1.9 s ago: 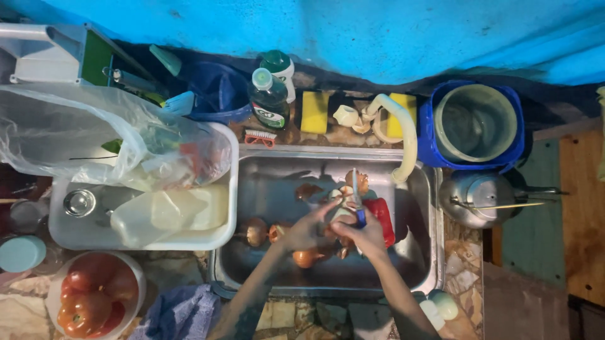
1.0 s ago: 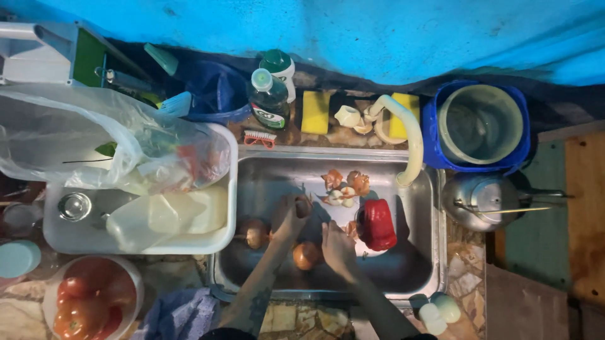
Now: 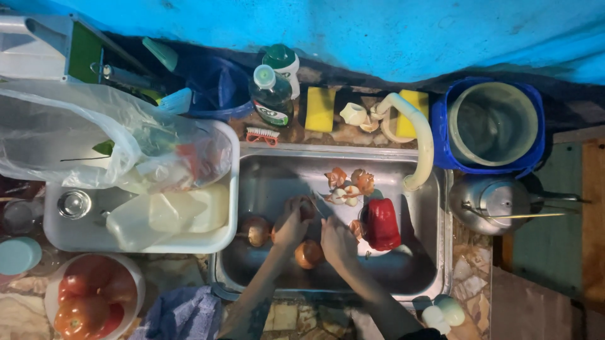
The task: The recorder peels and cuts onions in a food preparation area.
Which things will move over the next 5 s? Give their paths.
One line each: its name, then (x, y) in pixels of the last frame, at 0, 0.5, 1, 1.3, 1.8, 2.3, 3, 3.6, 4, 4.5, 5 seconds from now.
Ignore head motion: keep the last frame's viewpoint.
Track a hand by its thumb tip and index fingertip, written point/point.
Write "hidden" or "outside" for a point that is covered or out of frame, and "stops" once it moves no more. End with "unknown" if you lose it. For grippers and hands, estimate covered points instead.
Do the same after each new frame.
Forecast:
blue-handled knife: (320, 208) (314, 202) (313, 201) (319, 200) (316, 200) (325, 208) (341, 209) (321, 215) (318, 209) (319, 213) hidden
left hand: (310, 222)/(303, 199) (313, 222)/(305, 199) (312, 222)/(304, 199) (313, 221)/(303, 199) (313, 223)/(302, 199) (316, 223)/(302, 198) (302, 218)/(285, 197) (314, 221)/(304, 195) (313, 216)/(305, 197) (309, 221)/(315, 197) (314, 221)/(314, 198)
right hand: (322, 221)/(330, 226) (319, 210)/(327, 215) (319, 215)/(326, 221) (321, 216)/(327, 220) (323, 218)/(326, 220) (330, 221)/(334, 221) (340, 222)/(345, 223) (326, 229)/(335, 229) (327, 224)/(334, 221) (326, 222)/(324, 212) (327, 229)/(323, 220)

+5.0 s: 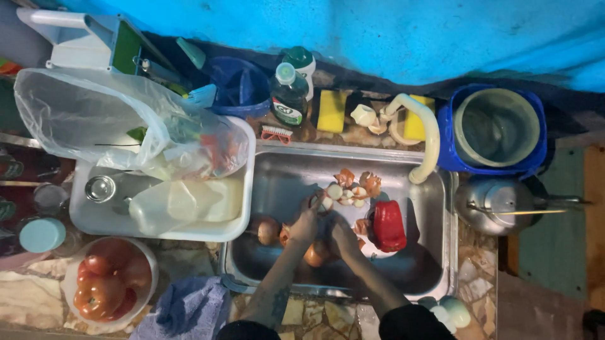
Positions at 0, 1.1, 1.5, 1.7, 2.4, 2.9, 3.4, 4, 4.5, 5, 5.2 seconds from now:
blue-handled knife: hidden (355, 222) (345, 240) (350, 242) (346, 246) (367, 235) (350, 248) (380, 235) (335, 252) stops
onion, cut down to a half: (319, 203) (326, 247) (328, 258) (329, 259) (330, 269) (327, 261) (324, 263) (299, 248) (321, 259) stops
left hand: (321, 219)/(322, 196) (322, 259)/(327, 226) (321, 271)/(329, 233) (321, 273)/(331, 233) (344, 291)/(331, 242) (332, 274)/(333, 250) (333, 273)/(327, 247) (297, 250)/(301, 233) (312, 249)/(325, 250) (320, 251)/(331, 256) (317, 246)/(329, 250)
right hand: (332, 229)/(328, 221) (348, 243)/(345, 247) (347, 257)/(347, 264) (348, 260)/(349, 267) (349, 269)/(351, 270) (358, 263)/(357, 265) (339, 270)/(341, 263) (375, 252)/(377, 248) (324, 299)/(337, 263) (330, 300)/(344, 273) (328, 288)/(346, 278)

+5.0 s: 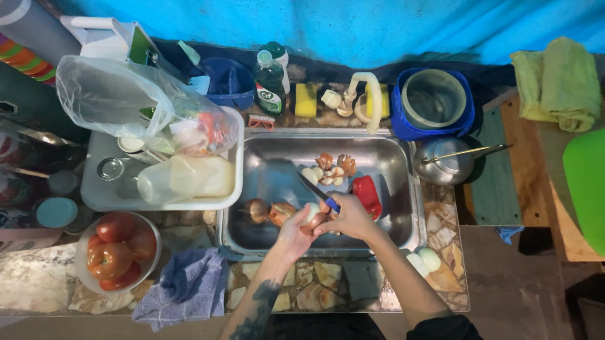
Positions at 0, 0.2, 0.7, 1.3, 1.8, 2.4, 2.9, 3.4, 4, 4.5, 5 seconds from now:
blue-handled knife: (320, 195) (321, 198) (325, 190) (324, 203) (315, 204) (318, 203) (317, 206) (312, 217) (324, 203) (314, 211) (335, 179)
onion, cut down to a half: (312, 215) (308, 214) (312, 210) (315, 216) (312, 219) (314, 216) (316, 215) (308, 208) (287, 204) (300, 206) (304, 218)
left hand: (305, 204)/(316, 209) (302, 199)/(314, 203) (307, 200)/(319, 203) (310, 206)/(319, 207) (310, 206)/(319, 210) (308, 202)/(318, 204) (316, 203)/(323, 207) (300, 193)/(308, 201) (271, 190)/(290, 190) (283, 195)/(300, 201) (294, 200)/(314, 201)
right hand: (315, 233)/(326, 212) (314, 229)/(328, 220) (323, 216)/(327, 208) (325, 221)/(330, 215) (322, 218)/(329, 209) (323, 218)/(326, 205) (327, 214)/(328, 206) (328, 229)/(326, 220) (329, 215)/(330, 201) (309, 219)/(310, 204) (335, 189)/(340, 180)

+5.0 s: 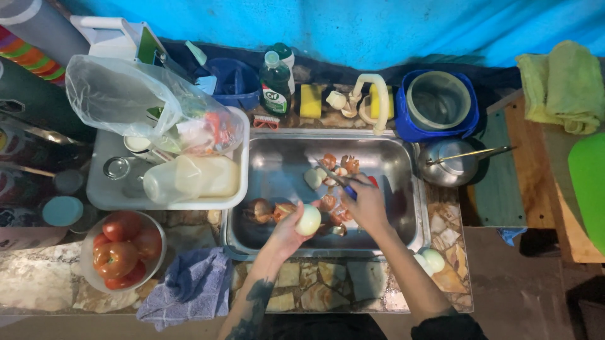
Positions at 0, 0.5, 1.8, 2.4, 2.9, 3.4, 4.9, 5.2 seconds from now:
blue-handled knife: (338, 181) (349, 203) (419, 268) (420, 259) (336, 188) (320, 184) (330, 200) (317, 216)
onion, cut down to a half: (307, 220) (314, 223) (423, 257) hidden hidden hidden hidden (392, 268)
onion half: (313, 178) (313, 178) (320, 173) (328, 174) (316, 204) (295, 211) (304, 205) (285, 191)
left hand: (298, 202)/(317, 204) (301, 212)/(310, 212) (323, 186)/(312, 166) (326, 184)/(321, 180) (319, 216)/(318, 202) (300, 219)/(300, 205) (315, 213)/(310, 198) (291, 196)/(287, 191)
right hand: (339, 191)/(344, 182) (336, 215)/(343, 207) (404, 278)/(425, 271) (407, 265)/(422, 257) (331, 203)/(326, 199) (312, 202)/(312, 200) (329, 203)/(326, 192) (319, 213)/(318, 205)

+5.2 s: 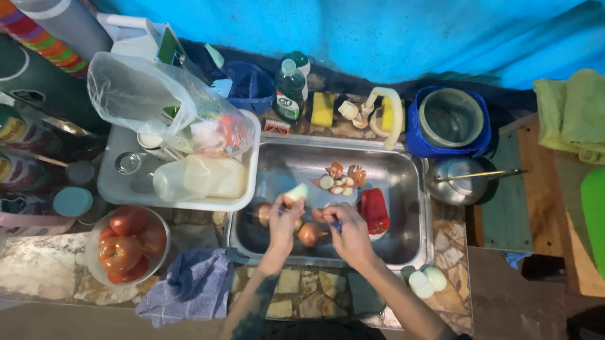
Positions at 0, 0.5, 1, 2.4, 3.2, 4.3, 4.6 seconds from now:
blue-handled knife: (326, 222) (339, 201) (324, 192) (340, 201) (385, 162) (337, 151) (354, 155)
onion half: (296, 195) (302, 197) (320, 206) (309, 209) (304, 201) (301, 220) (327, 186)
cream curved faucet spout: (396, 109) (396, 109) (396, 109) (396, 109) (371, 115) stops
left hand: (301, 200)/(298, 195) (286, 200)/(296, 189) (313, 203)/(315, 192) (297, 200)/(306, 196) (298, 194)/(300, 193) (296, 215)/(297, 214) (323, 178)/(326, 176)
right hand: (328, 219)/(328, 211) (322, 210)/(330, 207) (316, 225)/(323, 197) (342, 221)/(346, 218) (372, 160)/(369, 155) (340, 159)/(339, 157) (350, 160)/(350, 159)

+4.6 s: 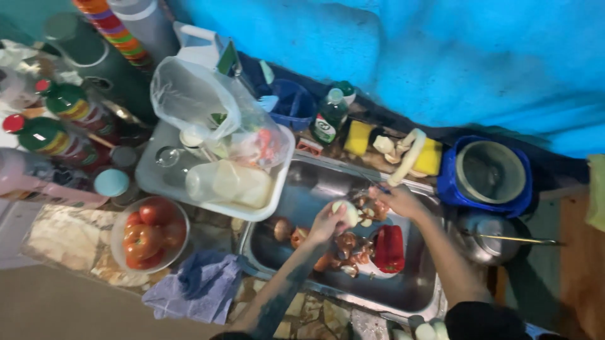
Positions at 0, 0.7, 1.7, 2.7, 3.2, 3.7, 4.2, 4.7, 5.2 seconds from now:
blue-handled knife: (378, 188) (389, 208) (406, 321) (408, 269) (404, 182) (423, 242) (446, 318) (449, 319) (389, 211)
onion, cut down to a half: (402, 335) (402, 335) (426, 317) (399, 281) (384, 191) (379, 198) (382, 196) (371, 203) (365, 190)
onion half: (346, 213) (375, 196) (377, 198) (371, 194) (369, 185) (369, 193) (372, 191) (362, 194) (357, 183)
peeled white onion half: (424, 332) (424, 332) (424, 332) (424, 332) (424, 332) (424, 332) (424, 332) (434, 326) (379, 195)
left hand: (344, 206)/(346, 204) (377, 194)/(374, 179) (373, 184)/(385, 187) (366, 182)/(376, 182) (380, 190)/(375, 177) (373, 186)/(373, 186) (375, 188)/(375, 185) (368, 194)/(368, 194) (352, 180)/(364, 183)
right hand: (374, 192)/(373, 191) (383, 187)/(378, 196) outside/(409, 320) (393, 284)/(406, 275) (394, 188)/(389, 190) (413, 243)/(405, 240) (419, 334)/(451, 314) (426, 329)/(450, 308) (386, 189)/(384, 189)

